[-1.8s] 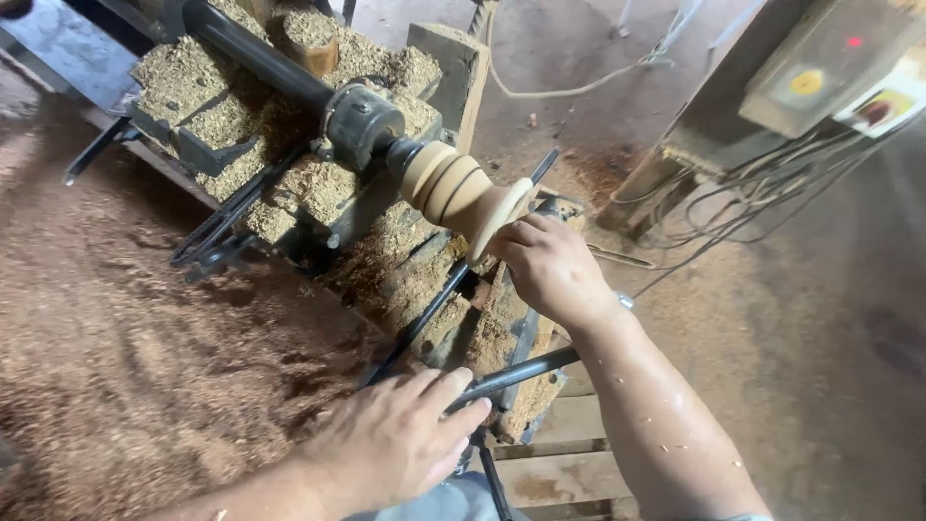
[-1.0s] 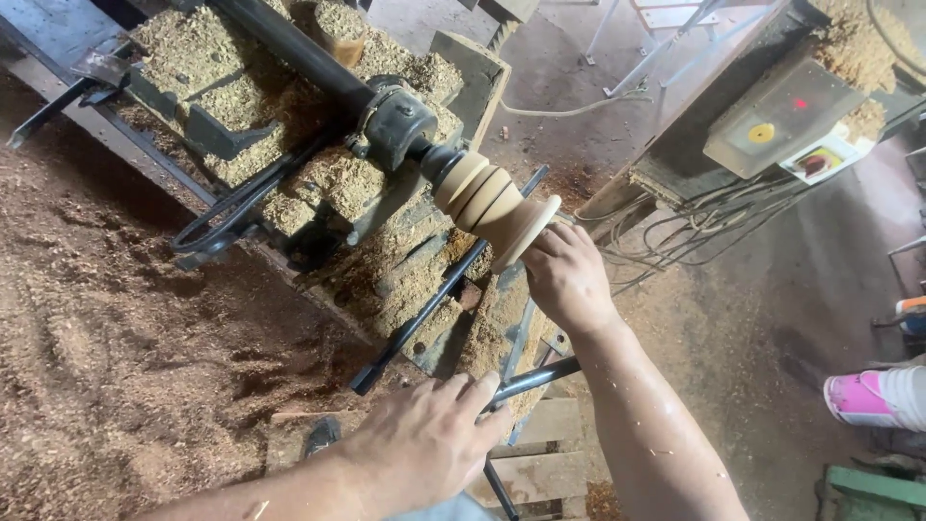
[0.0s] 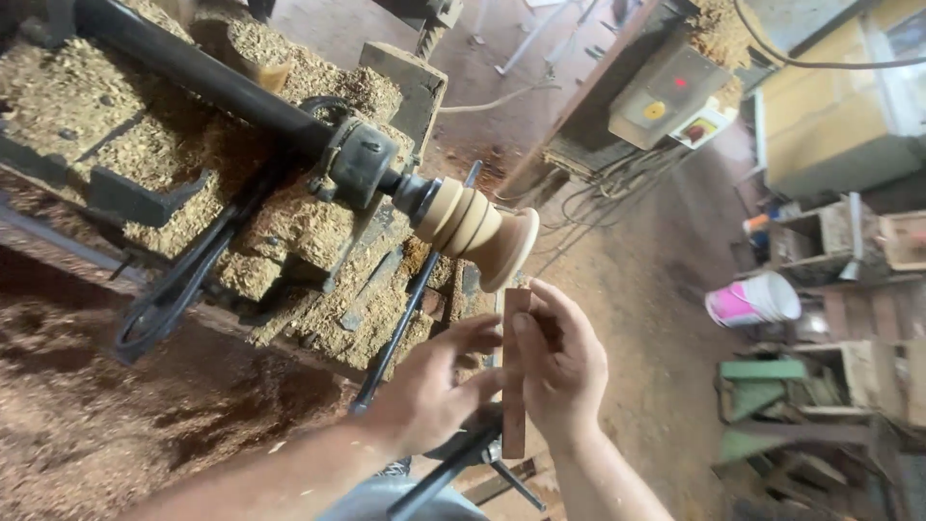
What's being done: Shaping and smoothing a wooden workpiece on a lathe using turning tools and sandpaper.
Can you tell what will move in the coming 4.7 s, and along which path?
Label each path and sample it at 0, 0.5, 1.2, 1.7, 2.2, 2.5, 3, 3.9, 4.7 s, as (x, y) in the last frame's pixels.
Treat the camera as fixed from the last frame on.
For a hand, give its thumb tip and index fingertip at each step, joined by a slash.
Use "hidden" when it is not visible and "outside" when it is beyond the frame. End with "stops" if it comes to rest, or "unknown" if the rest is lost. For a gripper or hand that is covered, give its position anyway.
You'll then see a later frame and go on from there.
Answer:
reddish-brown sandpaper strip: (515, 370) (485, 290) (476, 269) (481, 253) (474, 234) (479, 234) stops
left hand: (515, 367)/(520, 319) (456, 308)/(488, 261) (451, 298)/(479, 251) (449, 281)/(470, 234) (442, 282)/(476, 242) (454, 267)/(483, 239) (456, 273)/(484, 244) (451, 262)/(475, 244) (455, 259)/(475, 243)
right hand: (523, 322)/(537, 288) (509, 276)/(538, 262) (474, 253)/(531, 230) (491, 255)/(536, 235) (495, 254)/(534, 231) (496, 258)/(527, 233) (500, 261)/(530, 236) (503, 259)/(529, 236) (506, 266)/(531, 237)

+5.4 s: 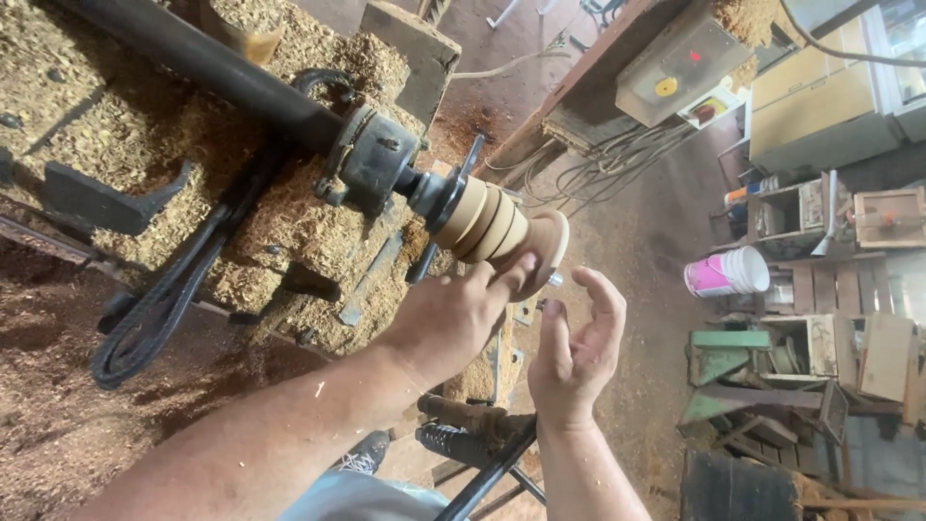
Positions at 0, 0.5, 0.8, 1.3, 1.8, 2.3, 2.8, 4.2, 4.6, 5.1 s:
reddish-brown sandpaper strip: (527, 255) (526, 249) (528, 246) (535, 257) (522, 378) (523, 334) (529, 250) (617, 296) (695, 399) (650, 366)
left hand: (505, 295)/(514, 280) (500, 286)/(519, 269) (514, 291)/(531, 257) (510, 291)/(519, 282) (485, 455)/(505, 372) (517, 361)/(534, 327) (498, 311)/(522, 266) (560, 371)/(615, 323) (617, 435)/(673, 418) (600, 384)/(614, 363)
right hand: (557, 301)/(587, 271) (559, 299)/(591, 269) (562, 301)/(593, 272) (565, 300)/(598, 267) (579, 317)/(601, 286) (549, 332)/(562, 290) (525, 226)/(528, 197) (651, 278)/(665, 238) (711, 408)/(703, 362) (695, 360)/(690, 352)

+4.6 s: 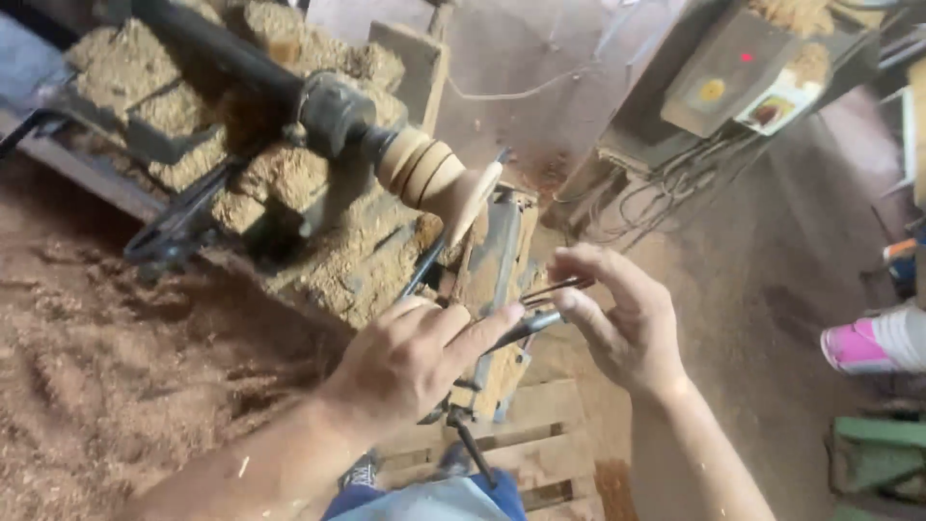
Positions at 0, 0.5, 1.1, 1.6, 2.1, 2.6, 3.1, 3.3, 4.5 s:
reddish-brown sandpaper strip: (547, 292) (546, 289) (515, 269) (478, 220) (438, 163) (438, 175) (426, 163) (428, 160) (425, 149)
left hand: (473, 331)/(514, 304) (497, 307)/(513, 287) (488, 292)/(493, 276) (457, 258)/(451, 240) (410, 184)/(409, 174) (409, 207)/(443, 147) (405, 206)/(418, 153) (423, 192)/(427, 145) (424, 182)/(424, 149)
right hand: (558, 299)/(558, 255) (592, 283)/(583, 271) (556, 251)/(563, 239) (515, 187)/(523, 178) (455, 138)/(482, 142) (457, 157)/(471, 157) (447, 138)/(449, 147) (448, 138)/(455, 146) (429, 139)/(456, 148)

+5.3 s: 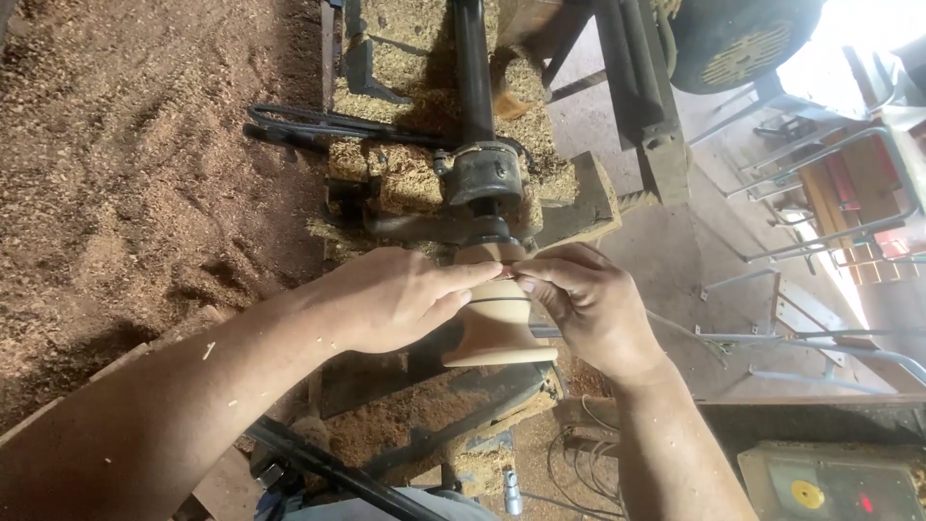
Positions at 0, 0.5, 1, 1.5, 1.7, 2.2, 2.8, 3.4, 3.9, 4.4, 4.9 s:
reddish-brown sandpaper strip: (505, 271) (510, 271) (504, 274) (521, 295) (518, 277) (511, 284) (515, 299) (513, 307) (516, 302) (519, 304) (510, 309)
left hand: (456, 291)/(488, 270) (462, 299)/(493, 273) (455, 302)/(489, 275) (463, 311)/(529, 294) (470, 299)/(525, 276) (453, 303)/(501, 273) (451, 304)/(516, 291) (478, 322)/(509, 309) (476, 297)/(521, 308) (468, 300)/(519, 307) (468, 309)/(502, 311)
right hand: (519, 280)/(512, 270) (529, 285)/(515, 281) (535, 291)/(507, 282) (573, 311)/(524, 302) (567, 310)/(522, 294) (565, 311)/(517, 297) (561, 319)/(521, 312) (511, 309)/(538, 327) (517, 298)/(552, 326) (517, 310)/(554, 332) (506, 312)/(544, 337)

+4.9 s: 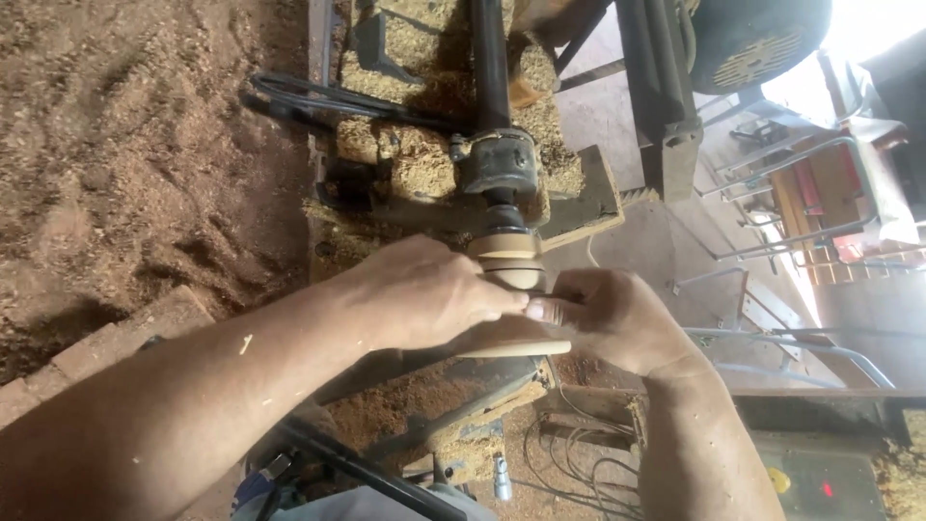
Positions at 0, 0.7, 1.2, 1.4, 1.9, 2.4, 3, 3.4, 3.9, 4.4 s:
reddish-brown sandpaper strip: (525, 307) (530, 317) (532, 313) (530, 316) (526, 299) (525, 302) (518, 298) (528, 304) (548, 317) (550, 315)
left hand: (485, 306)/(519, 309) (492, 318)/(508, 323) (491, 314)/(512, 318) (491, 313)/(511, 321) (479, 303)/(508, 311) (476, 307)/(500, 320) (456, 294)/(484, 302) (491, 304)/(508, 311) (519, 315)/(542, 316) (514, 325)/(547, 316)
right hand: (521, 310)/(556, 335) (537, 313)/(564, 325) (532, 315)/(551, 331) (534, 318)/(548, 333) (525, 303)/(545, 317) (523, 304)/(542, 323) (522, 296)/(547, 317) (532, 302)/(550, 321) (563, 308)/(569, 322) (571, 306)/(570, 309)

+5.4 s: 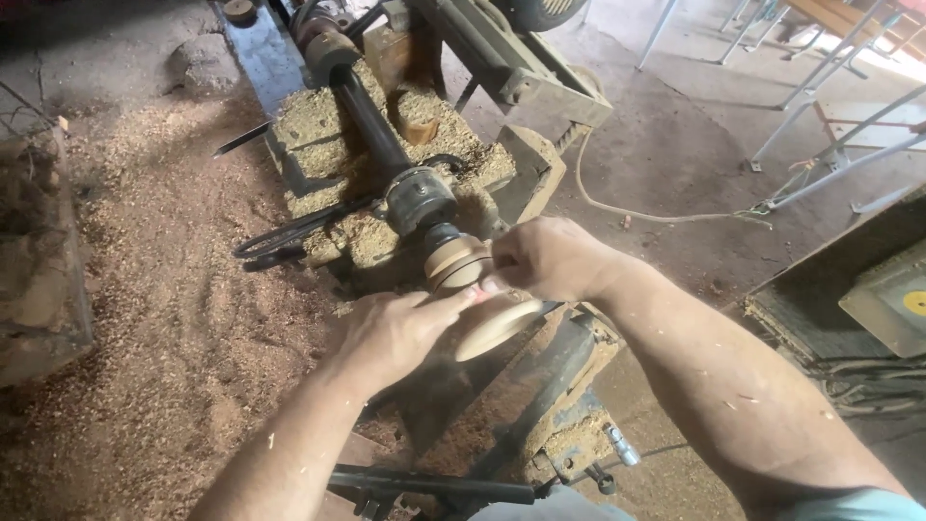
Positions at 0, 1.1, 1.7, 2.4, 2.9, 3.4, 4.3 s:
reddish-brown sandpaper strip: (477, 294) (449, 258) (452, 256) (450, 256) (441, 258) (420, 241) (426, 269)
left hand: (449, 318)/(476, 295) (420, 288)/(439, 259) (418, 288)/(438, 258) (418, 287)/(435, 257) (415, 287)/(435, 256) (400, 276)/(416, 244) (408, 283)/(409, 287)
right hand: (505, 282)/(510, 287) (453, 247)/(467, 228) (455, 249)/(469, 202) (445, 253)/(451, 207) (443, 259)/(458, 200) (430, 236)/(427, 221) (447, 255)/(439, 246)

